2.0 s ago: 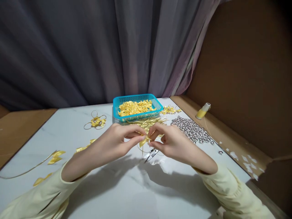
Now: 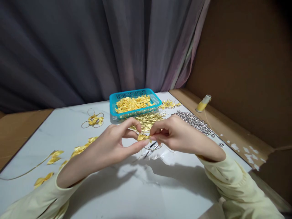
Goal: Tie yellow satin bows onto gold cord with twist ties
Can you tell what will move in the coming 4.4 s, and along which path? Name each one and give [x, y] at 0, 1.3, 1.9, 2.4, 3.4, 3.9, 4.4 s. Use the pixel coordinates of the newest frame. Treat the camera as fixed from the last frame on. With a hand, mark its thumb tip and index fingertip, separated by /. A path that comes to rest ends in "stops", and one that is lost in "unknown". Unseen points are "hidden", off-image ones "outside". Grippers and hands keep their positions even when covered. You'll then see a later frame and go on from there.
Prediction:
yellow satin bow with silver bead and gold cord loop: [143, 137] [146, 136] [145, 137] [144, 136] [141, 133] [138, 132] [137, 130]
left hand: [146, 143]/[142, 134] [142, 137]/[146, 131] [144, 137]/[145, 143] [142, 138]/[143, 141] [139, 134]/[139, 140] [138, 132]/[139, 138] [138, 131]/[137, 138]
right hand: [154, 137]/[155, 142] [156, 136]/[152, 141] [156, 134]/[154, 141] [154, 134]/[154, 138] [195, 128]/[199, 137] unknown

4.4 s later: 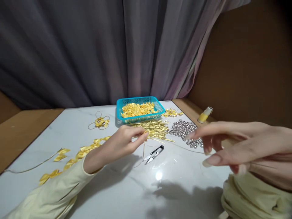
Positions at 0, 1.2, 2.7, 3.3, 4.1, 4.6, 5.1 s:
yellow satin bow with silver bead and gold cord loop: [146, 133] [156, 131] [155, 129] [156, 131] [155, 138] [160, 139] [154, 130]
left hand: [147, 134]/[145, 141] [154, 134]/[155, 140] [155, 133]/[154, 138] [155, 136]/[155, 141] [155, 143]/[155, 149] [157, 145]/[161, 148] [153, 134]/[152, 139]

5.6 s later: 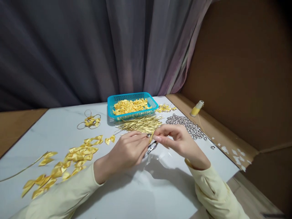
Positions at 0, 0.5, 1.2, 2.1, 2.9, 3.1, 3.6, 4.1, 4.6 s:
yellow satin bow with silver bead and gold cord loop: [151, 137] [153, 137] [149, 133] [156, 142] [152, 135] stops
left hand: [149, 143]/[151, 145] [148, 145]/[154, 144] [148, 138]/[152, 139] [151, 150]/[156, 150] [149, 142]/[153, 142] stops
right hand: [154, 139]/[155, 142] [160, 130]/[161, 132] [157, 138]/[159, 142] [157, 133]/[159, 137] [159, 134]/[162, 137] [159, 137]/[163, 142] [156, 141]/[159, 146] [158, 140]/[161, 145] [155, 142]/[159, 147]

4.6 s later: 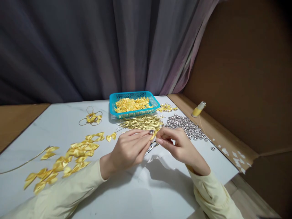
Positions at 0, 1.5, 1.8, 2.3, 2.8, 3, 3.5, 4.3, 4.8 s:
yellow satin bow with silver bead and gold cord loop: [153, 134] [152, 131] [153, 132] [154, 136] [153, 134] [155, 139] [155, 138] [157, 141] [153, 133]
left hand: [150, 140]/[153, 141] [150, 137]/[153, 138] [150, 139]/[154, 138] [151, 143]/[155, 144] [151, 139]/[152, 144] [153, 144]/[152, 149] [153, 142]/[156, 144] [153, 148]/[157, 148] [150, 134]/[151, 140]
right hand: [157, 140]/[161, 145] [157, 151]/[162, 155] [167, 125]/[167, 128] [164, 142]/[163, 142] [158, 143]/[161, 148] [158, 137]/[161, 144] [158, 134]/[162, 141] [158, 131]/[161, 137] [160, 138]/[163, 144]

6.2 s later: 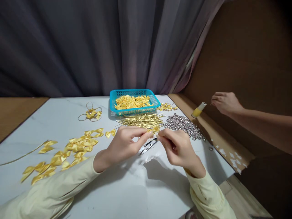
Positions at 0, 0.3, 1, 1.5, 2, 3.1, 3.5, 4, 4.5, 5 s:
yellow satin bow with silver bead and gold cord loop: [154, 131] [154, 131] [153, 128] [154, 127] [152, 127] [157, 142] [157, 142] [157, 140] [158, 141] [157, 146]
left hand: [153, 134]/[151, 141] [153, 133]/[153, 139] [152, 132]/[150, 140] [152, 132]/[152, 136] [153, 132]/[153, 136] [157, 142]/[157, 150] [157, 140]/[156, 148] [156, 139]/[158, 145] [157, 139]/[160, 145] [155, 147]/[157, 153]
right hand: [161, 140]/[162, 145] [157, 142]/[158, 147] [154, 137]/[158, 146] [153, 138]/[157, 146] [159, 137]/[159, 142] [164, 140]/[161, 145] [164, 138]/[162, 143] [165, 137]/[162, 141] [163, 136]/[163, 141] [166, 142]/[159, 145]

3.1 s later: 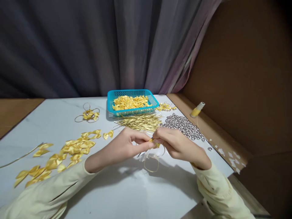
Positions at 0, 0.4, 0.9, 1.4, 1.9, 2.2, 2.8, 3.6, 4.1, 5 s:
yellow satin bow with silver bead and gold cord loop: [155, 144] [155, 143] [155, 142] [156, 142] [155, 148] [153, 150] [153, 150] [151, 146] [154, 145] [155, 143]
left hand: [155, 144]/[155, 152] [155, 142]/[154, 150] [154, 140]/[157, 147] [155, 141]/[158, 147] [153, 149]/[155, 155] [154, 152]/[149, 161] [152, 151]/[147, 159] [153, 150]/[146, 159] [152, 148]/[148, 156] [156, 145]/[150, 152]
right hand: [162, 141]/[159, 147] [162, 139]/[160, 145] [163, 139]/[160, 143] [161, 137]/[161, 143] [164, 144]/[158, 147] [170, 146]/[157, 151] [171, 144]/[159, 151] [156, 146]/[155, 148] [161, 143]/[158, 148] [167, 142]/[159, 147]

